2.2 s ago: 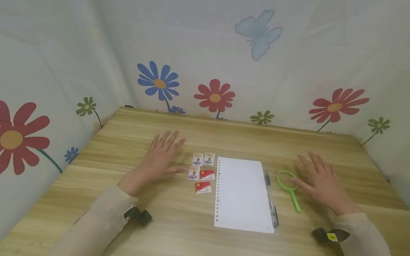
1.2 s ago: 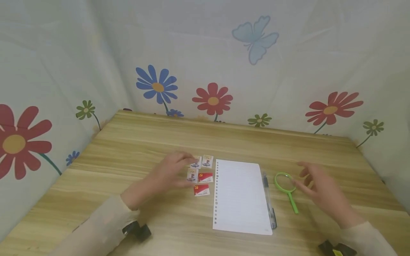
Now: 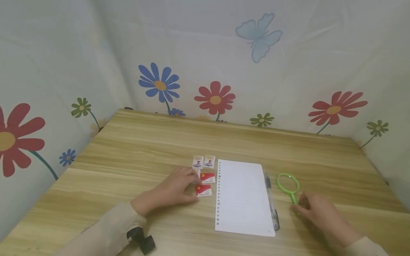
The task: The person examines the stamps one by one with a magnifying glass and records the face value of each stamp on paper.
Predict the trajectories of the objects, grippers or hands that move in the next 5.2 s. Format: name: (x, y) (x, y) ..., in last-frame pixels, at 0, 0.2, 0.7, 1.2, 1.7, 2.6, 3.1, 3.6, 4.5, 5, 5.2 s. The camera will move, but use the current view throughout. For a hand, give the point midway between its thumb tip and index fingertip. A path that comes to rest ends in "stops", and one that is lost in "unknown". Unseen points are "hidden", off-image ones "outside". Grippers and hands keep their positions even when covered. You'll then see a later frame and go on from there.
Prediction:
green magnifying glass: (291, 191) (290, 191) (292, 191) (294, 183) (274, 172) (219, 188) (212, 196) (211, 197) (238, 176) (260, 174) (270, 175)
left hand: (196, 191) (196, 190) (196, 190) (196, 190) (196, 190) (194, 190) (195, 189) (195, 189) (207, 180) (214, 183) (216, 183)
right hand: (289, 205) (288, 205) (291, 206) (295, 198) (278, 187) (231, 194) (223, 199) (222, 199) (246, 188) (262, 187) (271, 188)

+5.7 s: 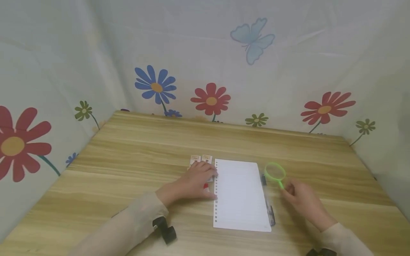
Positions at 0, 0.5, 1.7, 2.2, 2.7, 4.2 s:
black and clear pen: (268, 200) (268, 200) (268, 200) (264, 195) (264, 197) (262, 170)
right hand: (276, 190) (279, 194) (263, 184) (257, 187) (256, 188) (259, 168)

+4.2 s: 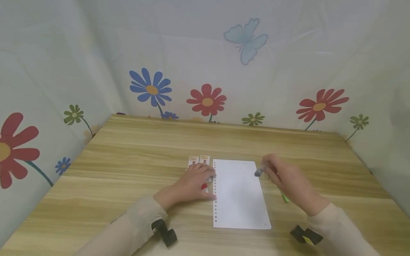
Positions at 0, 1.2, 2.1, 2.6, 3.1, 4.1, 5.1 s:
black and clear pen: (262, 170) (263, 158) (249, 166) (250, 169) stops
right hand: (257, 167) (237, 158) (220, 167) (222, 170) stops

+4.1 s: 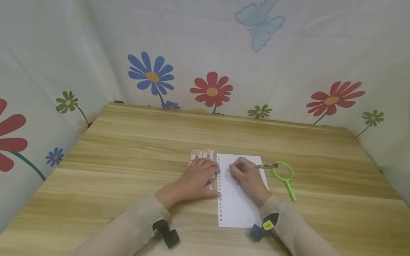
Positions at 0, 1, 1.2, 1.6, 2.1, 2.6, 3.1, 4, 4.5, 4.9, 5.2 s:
black and clear pen: (255, 167) (256, 167) (255, 167) (256, 166) (258, 165) (258, 165) (257, 164) (261, 163) (262, 162) (264, 162) (268, 162)
right hand: (226, 167) (227, 167) (228, 167) (229, 166) (230, 167) (231, 167) (232, 168) (232, 164) (233, 163) (234, 164) (238, 162)

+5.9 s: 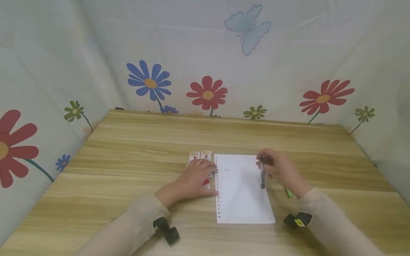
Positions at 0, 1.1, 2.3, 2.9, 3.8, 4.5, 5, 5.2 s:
green magnifying glass: (288, 192) (288, 192) (288, 192) (288, 192) (288, 192) (288, 192) (286, 180) (285, 179)
black and clear pen: (263, 173) (258, 179) (273, 185) (269, 194) (273, 192) stops
right hand: (253, 162) (264, 157) (262, 163) (258, 171) (264, 168) (281, 178) (281, 186) (280, 187)

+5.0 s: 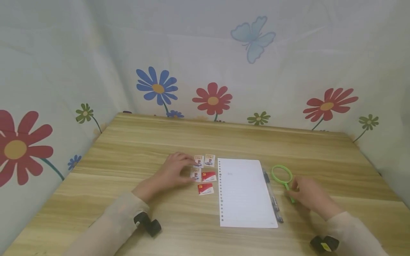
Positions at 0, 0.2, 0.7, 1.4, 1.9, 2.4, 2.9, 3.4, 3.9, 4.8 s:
green magnifying glass: (284, 182) (283, 181) (284, 176) (275, 159) (249, 152) (218, 163) (205, 171) (204, 174) (205, 174) (227, 162)
right hand: (283, 191) (283, 191) (286, 192) (280, 175) (253, 167) (225, 174) (213, 179) (213, 181) (213, 181) (230, 174)

